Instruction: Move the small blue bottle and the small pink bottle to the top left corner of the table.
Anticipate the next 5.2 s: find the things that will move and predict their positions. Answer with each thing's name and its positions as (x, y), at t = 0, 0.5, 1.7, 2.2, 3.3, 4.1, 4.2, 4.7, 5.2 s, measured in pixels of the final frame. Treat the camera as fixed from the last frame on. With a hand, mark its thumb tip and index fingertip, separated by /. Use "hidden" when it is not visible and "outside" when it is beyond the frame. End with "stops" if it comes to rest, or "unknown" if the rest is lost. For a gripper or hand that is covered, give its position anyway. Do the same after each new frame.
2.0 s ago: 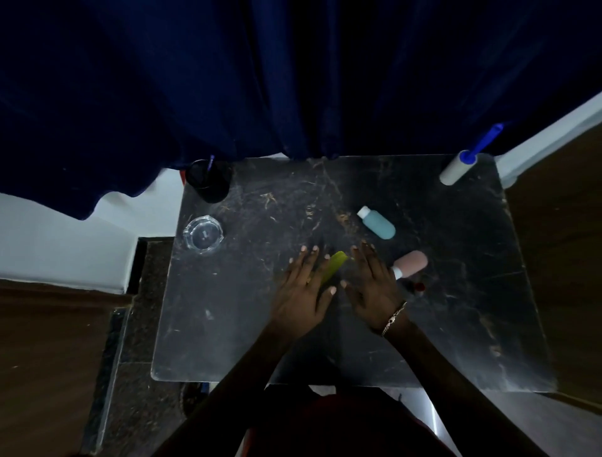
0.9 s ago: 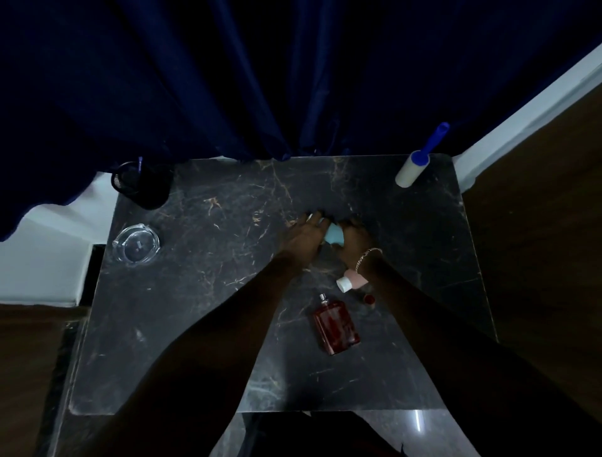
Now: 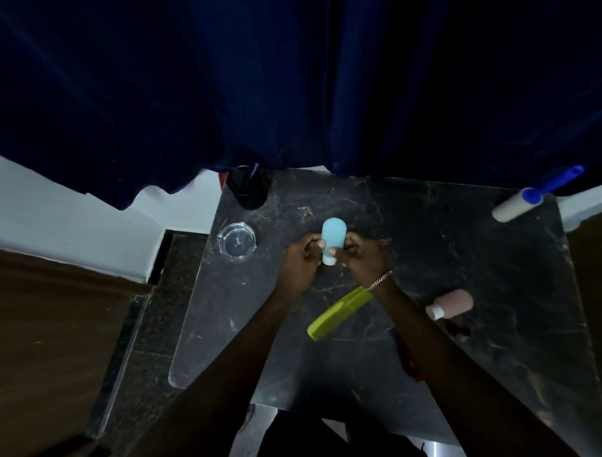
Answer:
small blue bottle: (333, 237) (291, 190) stops
small pink bottle: (451, 304) (451, 304) (451, 304) (451, 304) (429, 267) (291, 224) (288, 224) (282, 223) (282, 224)
left hand: (326, 240)/(331, 239) (284, 217)/(284, 194) (307, 269)/(302, 236) (396, 308)/(389, 270) (427, 294)/(417, 273) (285, 243)/(288, 234) (280, 244)/(286, 231) (277, 249)/(276, 225) (283, 260)/(269, 239)
right hand: (329, 253)/(336, 246) (290, 202)/(296, 191) (312, 269)/(328, 233) (408, 311)/(431, 282) (425, 279)/(431, 275) (293, 238)/(293, 222) (292, 237)/(290, 222) (294, 230)/(291, 217) (293, 249)/(306, 227)

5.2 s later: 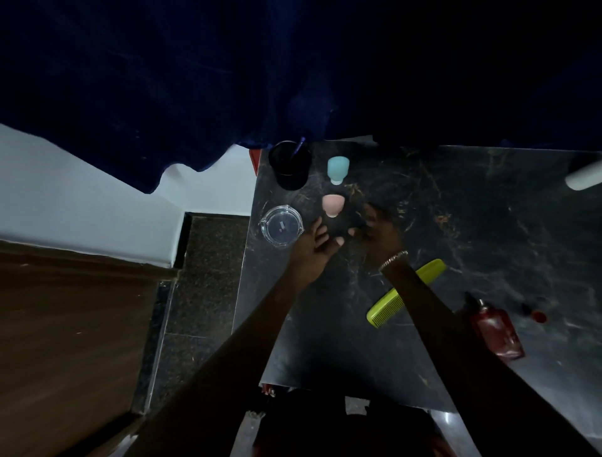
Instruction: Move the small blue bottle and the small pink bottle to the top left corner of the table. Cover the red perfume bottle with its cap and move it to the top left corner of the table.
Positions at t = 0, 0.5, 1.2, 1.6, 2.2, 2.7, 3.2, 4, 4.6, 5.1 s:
red perfume bottle: (498, 333) (498, 333) (497, 334) (491, 357) (493, 368) (528, 428) outside (352, 405) (356, 311) (347, 249)
red and silver perfume cap: (537, 318) (537, 318) (537, 318) (544, 316) (550, 315) (562, 347) (491, 404) (363, 363) (360, 288) (349, 235)
left hand: (339, 246)/(319, 222) (425, 316)/(408, 290) (504, 339)/(497, 327) (498, 351)/(481, 337) (506, 363)/(480, 342) (555, 415)/(525, 378) outside/(484, 443) (350, 399)/(344, 359) (353, 317)/(350, 293) (341, 256)/(334, 239)
right hand: (349, 233)/(360, 207) (460, 314)/(468, 300) (505, 349)/(503, 347) (540, 331)/(544, 320) (536, 325)/(544, 320) (583, 340)/(553, 317) (500, 392)/(488, 369) (364, 420)/(372, 377) (362, 324)/(373, 299) (359, 264)/(361, 241)

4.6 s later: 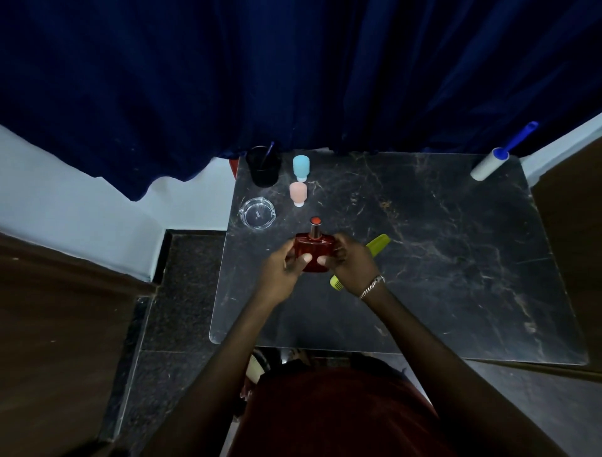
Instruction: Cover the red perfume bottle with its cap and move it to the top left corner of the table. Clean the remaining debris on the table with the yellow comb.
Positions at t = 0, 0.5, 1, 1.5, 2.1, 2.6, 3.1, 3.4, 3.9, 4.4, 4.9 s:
red perfume bottle: (315, 252) (309, 218) (305, 218) (301, 217) stops
red and silver perfume cap: (315, 227) (309, 202) (305, 208) (299, 204) stops
yellow comb: (362, 259) (362, 259) (362, 259) (362, 259) (362, 259) (362, 259) (366, 256) (370, 258) (375, 248) (369, 228) (356, 196)
left hand: (312, 252)/(309, 238) (305, 224)/(299, 213) (299, 226)/(296, 219) (300, 225)/(297, 215) (320, 251)/(307, 242) (352, 282)/(344, 255) (348, 287)/(344, 258) (351, 288)/(342, 262) (356, 280)/(350, 273) (364, 255)/(365, 256) (363, 227)/(355, 221)
right hand: (320, 262)/(328, 245) (318, 226)/(319, 211) (310, 227)/(312, 212) (309, 222)/(310, 211) (347, 236)/(355, 221) (376, 251)/(388, 230) (380, 248)/(384, 237) (387, 255)/(392, 242) (390, 233)/(395, 224) (375, 227)/(380, 214) (358, 216)/(361, 201)

